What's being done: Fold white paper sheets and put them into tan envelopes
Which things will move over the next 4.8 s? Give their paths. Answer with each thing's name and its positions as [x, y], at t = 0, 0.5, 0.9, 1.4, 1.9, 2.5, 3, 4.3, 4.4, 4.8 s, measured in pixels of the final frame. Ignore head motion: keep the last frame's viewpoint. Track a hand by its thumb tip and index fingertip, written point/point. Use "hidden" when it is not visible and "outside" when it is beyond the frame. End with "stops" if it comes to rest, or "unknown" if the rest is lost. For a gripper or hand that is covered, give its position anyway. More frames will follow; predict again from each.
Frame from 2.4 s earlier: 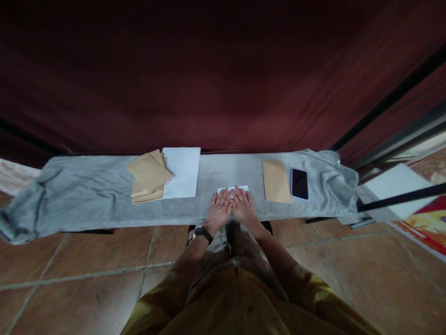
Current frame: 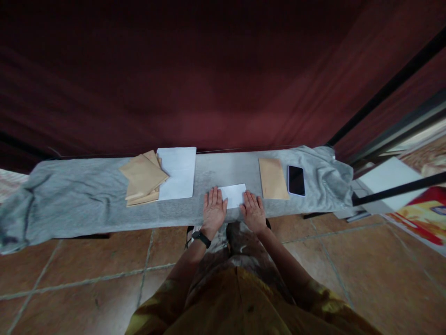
left hand: [226, 202]/[220, 191] [240, 200]/[235, 188] [230, 200]/[229, 188] [227, 200]/[224, 188] [221, 200]/[216, 189] [216, 204]/[213, 192] [221, 212]/[222, 202] [218, 217]/[223, 207] stops
right hand: [242, 206]/[244, 194] [243, 206]/[243, 194] [234, 199]/[235, 188] [235, 197]/[237, 186] [240, 197]/[243, 186] [244, 199]/[247, 188] [246, 203]/[245, 193] [244, 215]/[242, 202] [245, 216]/[242, 202] [247, 215]/[240, 206]

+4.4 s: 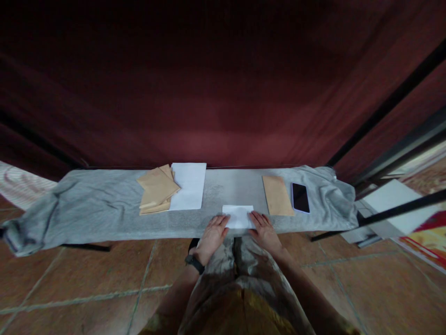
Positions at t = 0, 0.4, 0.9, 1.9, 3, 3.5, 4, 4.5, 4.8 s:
tan envelope: [158, 185] [158, 185] [158, 185] [158, 185] [188, 202] [211, 220] [227, 228] [226, 237] [225, 239]
left hand: [226, 229]/[230, 218] [228, 230]/[231, 221] [226, 214]/[225, 216] unknown
right hand: [252, 230]/[249, 216] [253, 229]/[247, 219] [255, 211]/[252, 210] [240, 216]/[235, 206] [231, 215]/[231, 204] [229, 224]/[224, 221] [247, 229]/[242, 224] [255, 222]/[253, 224] [249, 227]/[245, 228]

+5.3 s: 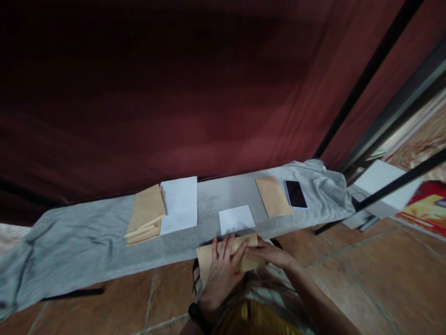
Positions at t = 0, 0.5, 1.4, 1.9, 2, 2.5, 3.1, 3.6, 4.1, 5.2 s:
tan envelope: [230, 259] [233, 253] [220, 252] [201, 249] [201, 249] [202, 246] [203, 247] [211, 244] [220, 242] [222, 239]
left hand: [243, 269]/[244, 243] [238, 269]/[242, 239] [226, 267]/[227, 237] [207, 262]/[197, 235] [206, 262]/[197, 234] [207, 262]/[198, 233] [209, 259]/[200, 232] [218, 257]/[212, 228] [226, 255]/[223, 225] [227, 251]/[226, 225]

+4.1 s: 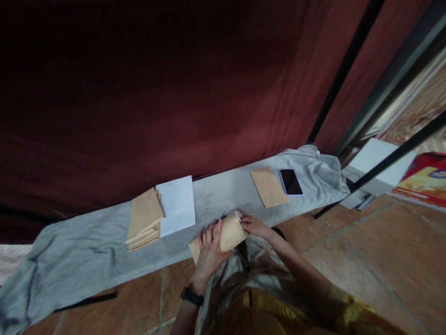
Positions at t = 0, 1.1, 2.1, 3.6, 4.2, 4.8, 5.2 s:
tan envelope: [218, 237] [220, 235] [227, 205] stops
left hand: [226, 249]/[220, 221] [227, 245]/[223, 220] [224, 224]/[219, 209] [235, 210]/[235, 199] [232, 229]/[235, 218] stops
right hand: [239, 226]/[240, 230] [242, 224]/[240, 216] [250, 216]/[249, 213] [243, 218]/[235, 214] [229, 205]/[223, 196] [226, 203]/[221, 193] [228, 211]/[223, 202]

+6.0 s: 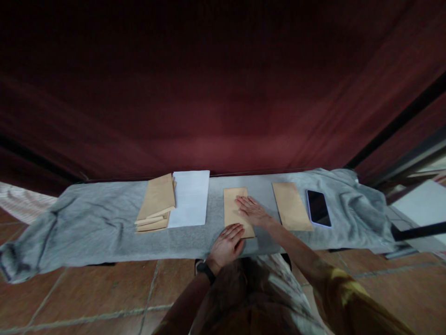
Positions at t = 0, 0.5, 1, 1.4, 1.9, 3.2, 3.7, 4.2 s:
left hand: [242, 243]/[248, 233] [241, 244]/[247, 233] [242, 243]/[246, 233] [241, 243]/[246, 236] [238, 238]/[244, 231] [252, 207]/[249, 195] [249, 225]/[252, 215] [243, 252]/[245, 234]
right hand: [241, 212]/[235, 202] [232, 203]/[229, 193] [233, 215]/[227, 206] [237, 226]/[232, 219] [250, 232]/[243, 225] [250, 250]/[244, 235] stops

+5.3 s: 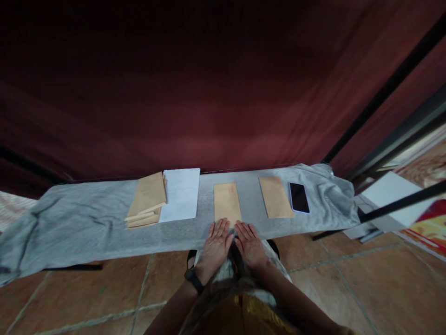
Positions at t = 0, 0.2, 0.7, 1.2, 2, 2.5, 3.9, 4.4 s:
tan envelope: [227, 206] [227, 205] [227, 204] [228, 204] [227, 205] [227, 205] [227, 204] [234, 198]
left hand: [230, 238]/[230, 224] [239, 226]/[237, 213] [240, 202]/[237, 191] [239, 209]/[239, 199] [231, 238]/[232, 223] [227, 240]/[225, 224] [221, 221]/[218, 216] [235, 221]/[227, 212]
right hand: [237, 240]/[233, 227] [236, 241]/[234, 229] [238, 239]/[234, 227] [239, 240]/[234, 227] [237, 240]/[234, 226] [239, 239]/[238, 224] [237, 237]/[235, 224] [241, 217]/[235, 223]

